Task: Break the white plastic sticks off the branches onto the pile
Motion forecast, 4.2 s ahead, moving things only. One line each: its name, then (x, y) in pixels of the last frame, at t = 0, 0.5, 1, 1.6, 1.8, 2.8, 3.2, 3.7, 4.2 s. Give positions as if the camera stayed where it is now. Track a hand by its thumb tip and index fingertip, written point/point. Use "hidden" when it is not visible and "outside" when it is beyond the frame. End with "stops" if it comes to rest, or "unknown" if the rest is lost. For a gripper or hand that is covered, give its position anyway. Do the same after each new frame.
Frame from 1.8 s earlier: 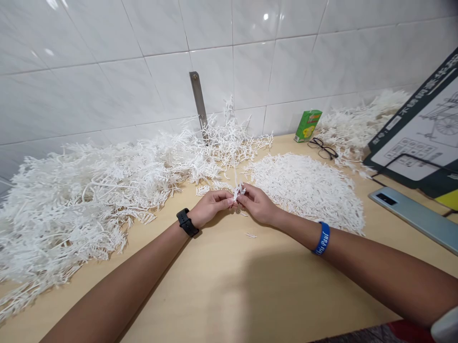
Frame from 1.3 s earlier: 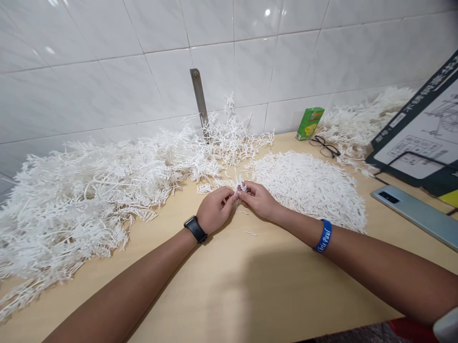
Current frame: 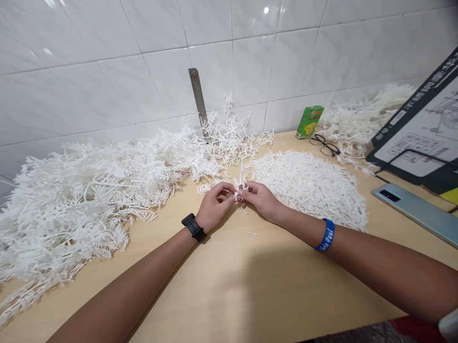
left hand: (241, 197)/(236, 193) (235, 194)/(232, 206) (233, 193)/(233, 192) (234, 195)/(235, 195) (232, 196)/(234, 190) (233, 192)/(233, 195) (233, 193)/(232, 195) (238, 197)/(239, 197) (239, 202)/(241, 211)

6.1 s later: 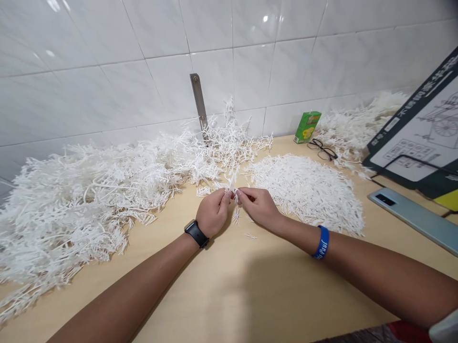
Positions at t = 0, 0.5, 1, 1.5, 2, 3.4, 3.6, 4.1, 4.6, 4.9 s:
small white plastic branch: (233, 189) (239, 190) (234, 183) (227, 193) (225, 192) (219, 188) (219, 188) (220, 188) (219, 186) (218, 184)
left hand: (230, 193)/(233, 201) (233, 197)/(236, 184) (235, 196)/(240, 192) (227, 187)/(233, 193) (226, 185)/(231, 193) (219, 181)/(226, 190) (220, 181)/(227, 191) (223, 183)/(229, 191) (225, 185)/(227, 187) (225, 185)/(227, 186)
right hand: (239, 192)/(241, 205) (240, 193)/(240, 206) (238, 195)/(241, 208) (235, 201)/(234, 211) (232, 202)/(232, 214) (229, 220)/(227, 233) (232, 218)/(235, 237) (234, 212)/(229, 225) (239, 199)/(230, 205) (237, 199)/(230, 206)

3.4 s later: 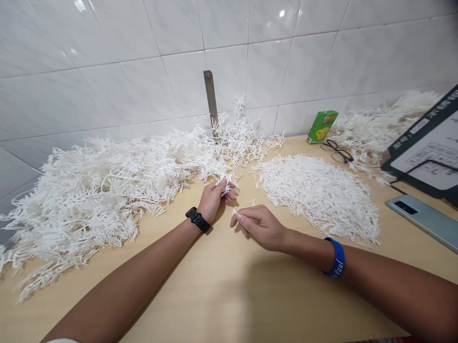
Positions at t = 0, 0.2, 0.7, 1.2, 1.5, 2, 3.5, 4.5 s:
right hand: (237, 217)/(234, 230) (240, 215)/(242, 234) (242, 209)/(236, 222) (248, 197)/(238, 203) (246, 198)/(238, 204) (245, 196)/(240, 210) (226, 313)/(201, 302) (239, 204)/(245, 186)

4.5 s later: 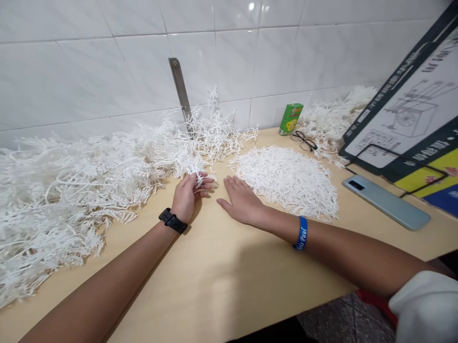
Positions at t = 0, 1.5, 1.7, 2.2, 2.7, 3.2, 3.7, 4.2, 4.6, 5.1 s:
small white plastic branch: (197, 176) (214, 182) (214, 182) (214, 181) (213, 181) (212, 181) (211, 182) (200, 176) (201, 178) (202, 180)
left hand: (197, 173)/(205, 176) (214, 181)/(223, 184) (213, 181)/(223, 186) (219, 186)/(221, 199) (218, 185)/(220, 201) (218, 184)/(224, 191) (216, 185)/(221, 193) (208, 178)/(213, 185) stops
right hand: (217, 200)/(223, 181) (215, 193)/(215, 196) (217, 194)/(215, 197) (216, 192)/(217, 201) (216, 192)/(217, 206) (220, 191)/(218, 205) (219, 199)/(217, 214) (217, 205)/(215, 215) (217, 204)/(211, 211) (219, 198)/(211, 206)

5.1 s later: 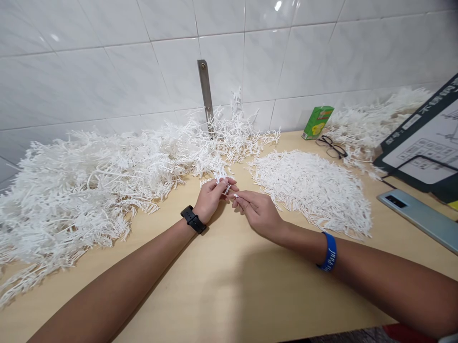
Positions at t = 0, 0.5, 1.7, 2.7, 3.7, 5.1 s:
left hand: (230, 180)/(235, 184) (230, 179)/(236, 184) (242, 191)/(243, 188) (240, 188)/(247, 188) (233, 179)/(239, 186) (228, 177)/(237, 188)
right hand: (239, 200)/(230, 206) (265, 173)/(244, 189) (242, 193)/(240, 192) (236, 198)/(237, 210) (235, 207)/(228, 212) (249, 187)/(244, 176)

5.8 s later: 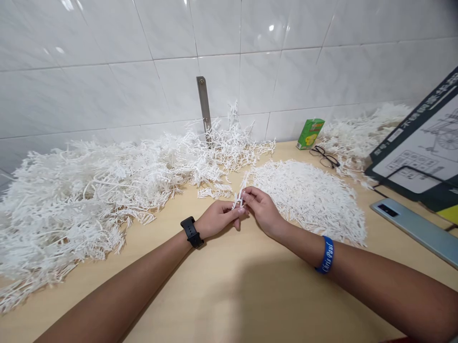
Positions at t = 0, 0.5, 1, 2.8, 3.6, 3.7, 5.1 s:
small white plastic branch: (240, 198) (210, 195) hidden hidden hidden hidden hidden
long white plastic branch with stick clusters: hidden hidden hidden (234, 326) (136, 304) (136, 304) (207, 211)
right hand: (242, 194)/(243, 200) (213, 179)/(215, 183) (198, 200)/(199, 208) (308, 320)/(298, 321) (222, 200)/(218, 194) (231, 202)/(225, 196) (234, 209)/(231, 204)

